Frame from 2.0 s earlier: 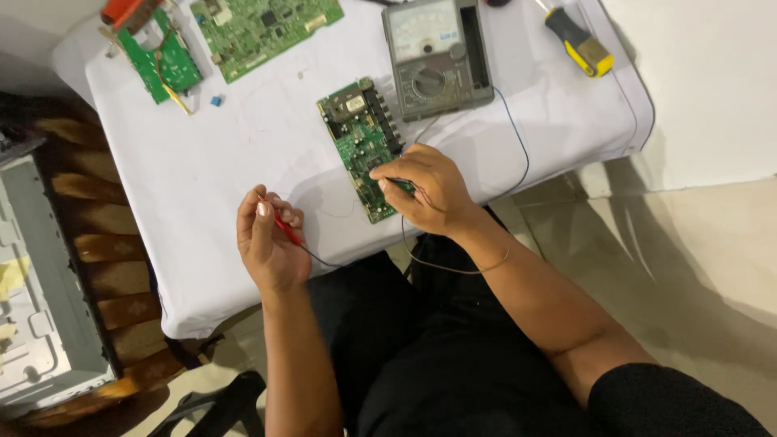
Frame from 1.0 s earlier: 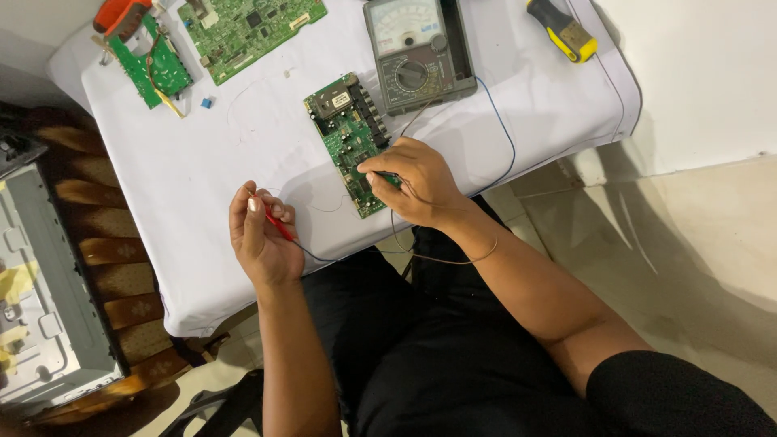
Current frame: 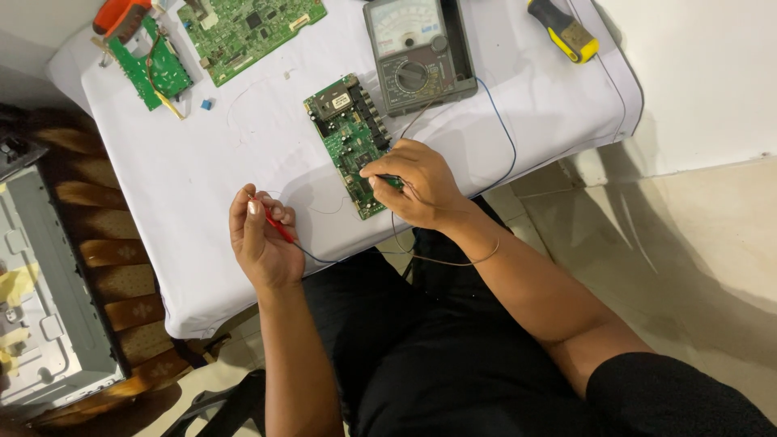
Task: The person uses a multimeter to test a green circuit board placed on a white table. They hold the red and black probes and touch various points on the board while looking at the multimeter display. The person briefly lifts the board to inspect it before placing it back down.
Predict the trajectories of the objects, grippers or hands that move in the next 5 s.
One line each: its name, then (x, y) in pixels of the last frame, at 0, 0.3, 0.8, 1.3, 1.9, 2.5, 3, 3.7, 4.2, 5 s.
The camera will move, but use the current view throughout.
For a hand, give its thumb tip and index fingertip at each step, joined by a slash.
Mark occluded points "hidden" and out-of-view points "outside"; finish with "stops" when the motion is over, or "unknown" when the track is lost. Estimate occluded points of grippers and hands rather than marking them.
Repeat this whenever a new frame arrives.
black multimeter probe: (387, 177) (384, 172) (380, 172) (382, 175) (383, 177) (388, 149) (409, 143) (385, 170) (387, 165) (408, 150)
left hand: (253, 205)/(248, 191) (253, 205)/(248, 190) (253, 206)/(248, 191) (254, 206)/(248, 191) (252, 207)/(245, 191) (261, 198)/(254, 183) (267, 196)/(262, 182) (275, 196)/(268, 180) (260, 203)/(252, 188) (257, 202)/(250, 187)
right hand: (370, 177)/(363, 175) (368, 170)/(358, 164) (364, 172)/(355, 167) (366, 174)/(357, 170) (368, 178)/(359, 176) (380, 155)/(369, 150) (408, 148)/(401, 144) (368, 175)/(360, 171) (371, 171)/(365, 167) (387, 151)/(387, 150)

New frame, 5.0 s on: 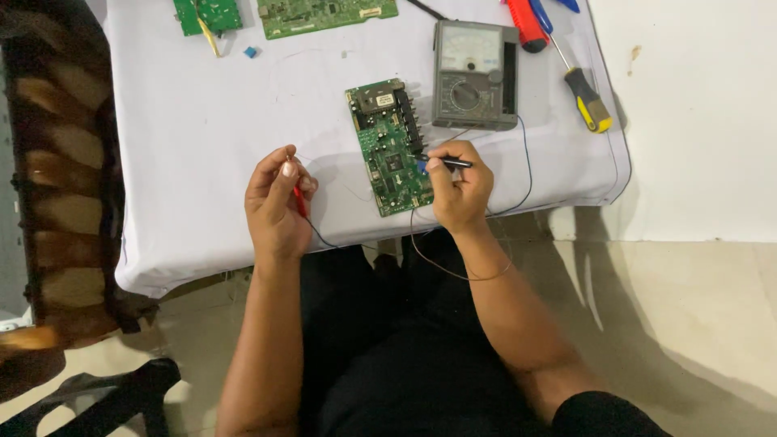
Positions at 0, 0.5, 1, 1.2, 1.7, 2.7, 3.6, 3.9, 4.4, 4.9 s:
black multimeter probe: (450, 161) (441, 168) (446, 169) (447, 167) (446, 167) (445, 170) (433, 168) (437, 176) stops
right hand: (431, 157)/(431, 156) (425, 162)/(419, 162) (429, 168)/(422, 169) (430, 168)/(423, 168) (427, 168)/(421, 169) (430, 172)/(423, 173) (418, 169)/(411, 167) (418, 175)/(413, 177) stops

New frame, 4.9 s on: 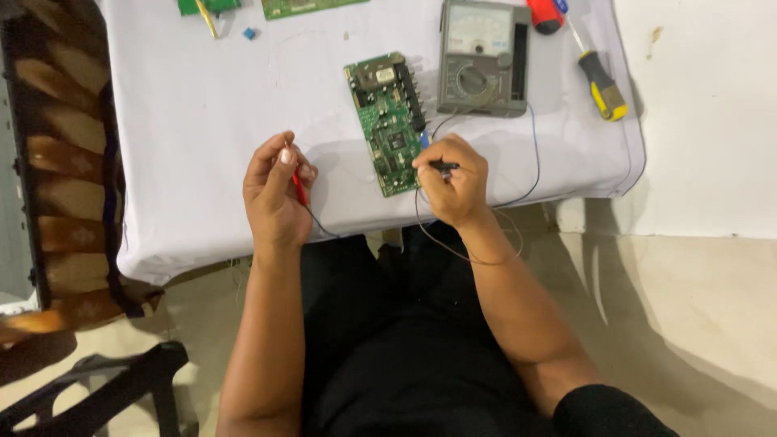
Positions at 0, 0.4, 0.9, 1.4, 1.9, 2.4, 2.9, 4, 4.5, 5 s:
narrow dark green circuit board with black connectors: (388, 124) (388, 124) (388, 124) (388, 124) (388, 124) (388, 124) (388, 124) (389, 127) (379, 132) (362, 144)
black multimeter probe: (439, 165) (434, 163) (434, 164) (434, 162) (439, 161) (441, 163) (443, 167) (441, 114) (420, 109) (401, 94)
right hand: (420, 167)/(415, 168) (419, 161)/(414, 161) (421, 162)/(414, 162) (419, 161)/(413, 161) (422, 160)/(416, 160) (422, 162)/(415, 164) (425, 166)/(420, 167) (416, 133)/(425, 118) (402, 125)/(407, 110) (389, 108)/(380, 90)

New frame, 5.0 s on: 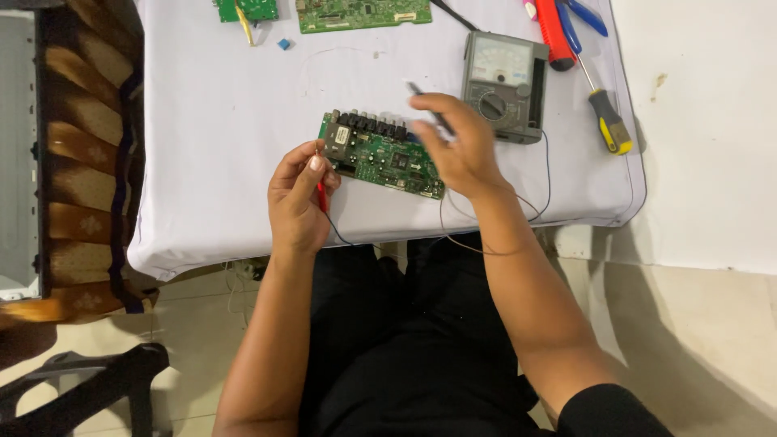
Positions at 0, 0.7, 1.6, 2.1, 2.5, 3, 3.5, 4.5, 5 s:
black multimeter probe: (431, 109) (469, 178) (449, 189) (462, 186) (462, 187) (477, 183) (465, 176) (507, 155) (523, 158)
left hand: (319, 160)/(316, 143) (318, 158)/(316, 142) (319, 159)/(316, 143) (318, 159)/(315, 144) (319, 158)/(315, 143) (317, 156)/(314, 141) (319, 157)/(316, 142) (326, 141)/(323, 126) (308, 138)/(306, 123)
right hand: (418, 122)/(412, 105) (444, 178)/(440, 170) (432, 186)/(429, 180) (438, 183)/(435, 183) (440, 181)/(437, 182) (455, 177)/(449, 177) (425, 189)/(437, 162) (480, 145)/(494, 136) (499, 141)/(507, 134)

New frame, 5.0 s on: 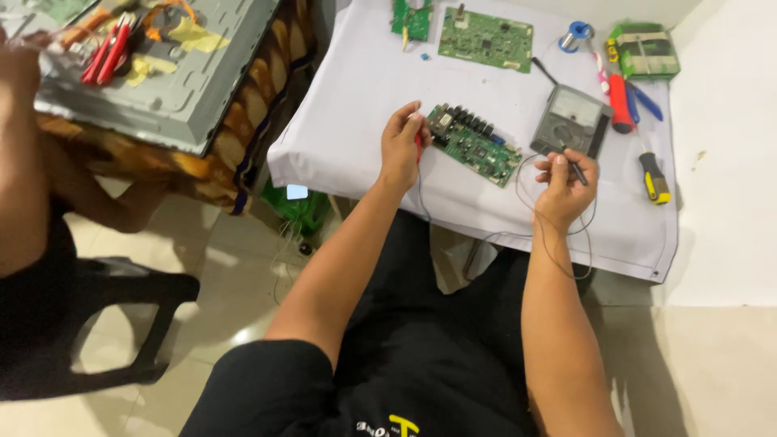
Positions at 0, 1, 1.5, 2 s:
red multimeter probe: (419, 142) (400, 155) stops
black multimeter probe: (577, 170) (487, 101) stops
left hand: (419, 115)/(420, 106) (412, 103)/(408, 84) stops
right hand: (561, 156)/(568, 153) (565, 77)/(559, 35) unknown

